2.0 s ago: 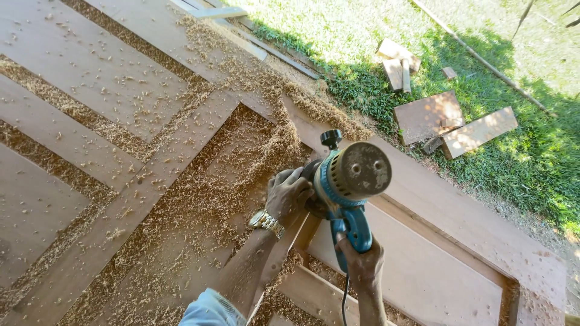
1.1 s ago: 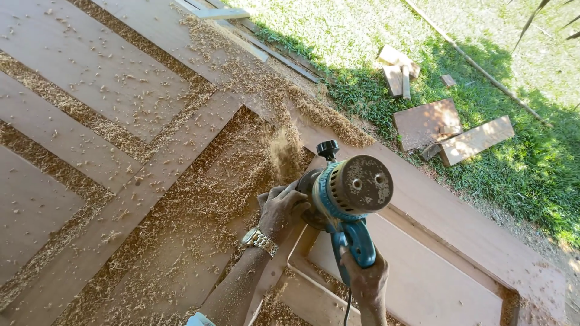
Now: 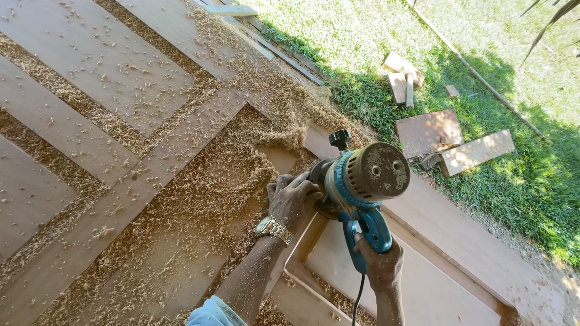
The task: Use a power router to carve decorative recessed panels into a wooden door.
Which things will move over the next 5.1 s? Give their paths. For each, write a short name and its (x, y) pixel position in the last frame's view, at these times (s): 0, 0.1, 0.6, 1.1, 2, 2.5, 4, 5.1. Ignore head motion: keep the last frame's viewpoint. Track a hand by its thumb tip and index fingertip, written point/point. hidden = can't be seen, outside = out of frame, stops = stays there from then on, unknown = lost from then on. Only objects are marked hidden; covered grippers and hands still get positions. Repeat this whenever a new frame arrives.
teal corded power router: (357, 185) (358, 183) (364, 177) (369, 174) (372, 176) (378, 183) (376, 181) (382, 176)
left hand: (321, 194)/(315, 189) (322, 193)/(316, 188) (327, 188)/(323, 183) (328, 188)/(326, 181) (333, 188)/(335, 180) (338, 195)/(337, 181) (330, 192)/(330, 184) (336, 188)/(336, 185)
right hand: (358, 238)/(360, 242) (360, 234)/(362, 235) (367, 226)/(369, 228) (373, 223)/(374, 226) (377, 226)/(381, 214) (376, 233)/(388, 209) (380, 230)/(388, 206) (384, 227)/(393, 212)

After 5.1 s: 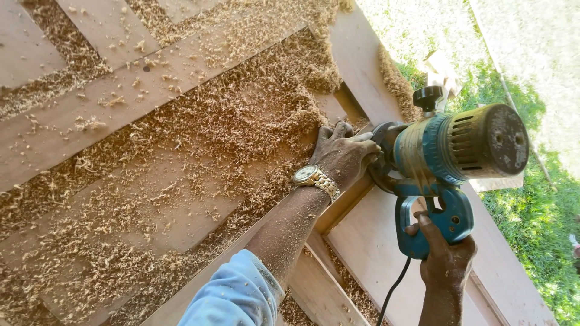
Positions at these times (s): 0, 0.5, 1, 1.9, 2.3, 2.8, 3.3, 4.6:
teal corded power router: (442, 156) (441, 160) (438, 168) outside (508, 176) (457, 175) (454, 160) (455, 162)
left hand: (376, 155)/(376, 153) (381, 162)/(381, 160) (382, 163)/(382, 156) (351, 130)/(368, 119) (363, 145)/(372, 133) (406, 170)/(405, 150) (400, 151)/(399, 143) (348, 156)/(349, 150)
right hand: (422, 221)/(436, 207) (428, 225)/(431, 222) (426, 231)/(428, 231) (518, 231)/(540, 232) (462, 236)/(477, 233) (428, 229)/(437, 228) (422, 220)/(435, 215) (422, 217)/(439, 213)

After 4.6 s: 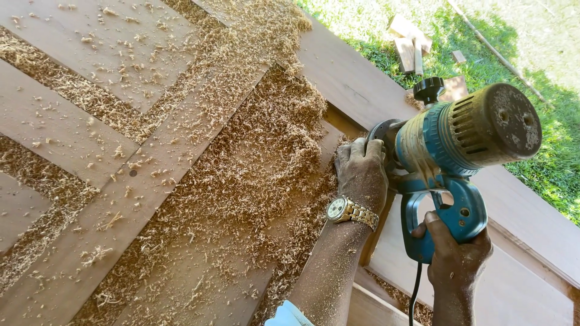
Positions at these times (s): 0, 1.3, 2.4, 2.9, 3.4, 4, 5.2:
teal corded power router: (444, 145) (441, 143) (443, 149) (440, 156) (454, 163) (465, 173) (489, 194)
left hand: (334, 166)/(334, 159) (377, 150)/(375, 143) (375, 161)/(385, 150) (382, 171)/(385, 155) (403, 174)/(401, 164) (416, 182)/(413, 177) (434, 206)/(436, 195)
right hand: (431, 218)/(446, 205) (432, 214)/(447, 203) (438, 214)/(441, 210) (442, 217)/(441, 221) (456, 227)/(454, 229) (469, 234)/(469, 232) (496, 257)/(498, 249)

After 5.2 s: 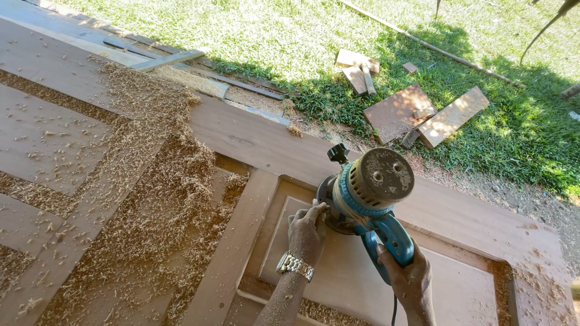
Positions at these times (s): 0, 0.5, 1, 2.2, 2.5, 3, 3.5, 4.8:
teal corded power router: (364, 193) (369, 192) (374, 197) (384, 200) (389, 202) (397, 204) (387, 204) (370, 202)
left hand: (321, 214)/(323, 204) (324, 219)/(327, 206) (328, 227)/(332, 207) (339, 221)/(341, 210) (342, 223)/(346, 210) (352, 220)/(353, 211) (348, 222)/(347, 212) (318, 213)/(331, 202)
right hand: (380, 248)/(388, 239) (385, 250)/(394, 240) (388, 254)/(398, 242) (397, 258)/(407, 250) (402, 260)/(411, 250) (408, 261)/(418, 248) (398, 264)/(404, 261) (372, 259)/(386, 243)

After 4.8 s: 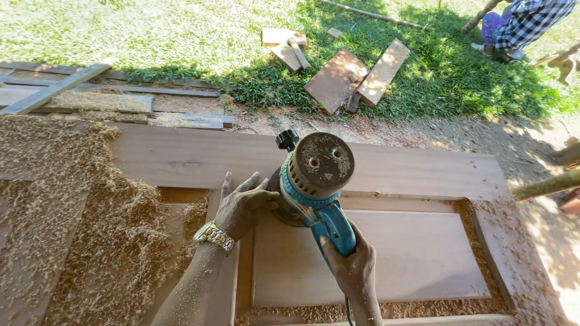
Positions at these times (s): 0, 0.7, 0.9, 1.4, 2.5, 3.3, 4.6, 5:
teal corded power router: (313, 183) (319, 184) (323, 184) (331, 183) (347, 186) (358, 184) (361, 184) (366, 184)
left hand: (267, 208)/(277, 193) (280, 209)/(285, 196) (283, 211)/(287, 197) (297, 211)/(297, 200) (311, 216)/(310, 203) (320, 211)/(321, 200) (324, 212)/(324, 200) (329, 212)/(328, 200)
right hand: (326, 239)/(335, 219) (336, 236)/(348, 216) (341, 236)/(352, 218) (355, 233)/(363, 216) (371, 237)/(376, 231) (381, 236)/(386, 231) (383, 237)/(389, 229) (388, 238)/(394, 229)

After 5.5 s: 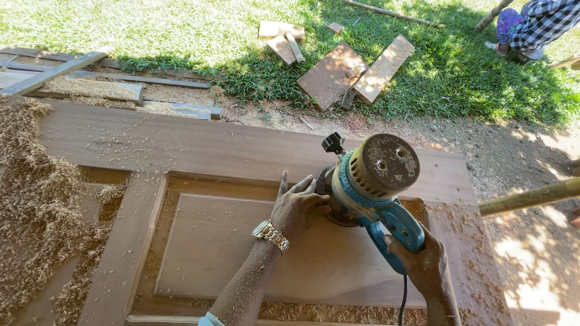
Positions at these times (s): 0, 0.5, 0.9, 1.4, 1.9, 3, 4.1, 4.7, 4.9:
teal corded power router: (368, 183) (375, 184) (382, 184) (388, 186) (396, 187) (412, 191) (431, 196) (441, 198) (443, 198)
left hand: (328, 209)/(327, 199) (334, 210)/(334, 198) (339, 209)/(340, 198) (344, 208)/(345, 198) (348, 209)/(349, 199) (360, 208)/(362, 202) (377, 214)/(377, 205) (383, 216)/(384, 207) (383, 216)/(385, 207)
right hand: (388, 239)/(393, 229) (394, 241)/(399, 235) (400, 242)/(406, 237) (406, 244)/(412, 241) (409, 247)/(416, 239) (423, 251)/(428, 251) (445, 258)/(448, 259) (456, 263)/(461, 259) (456, 263)/(460, 262)

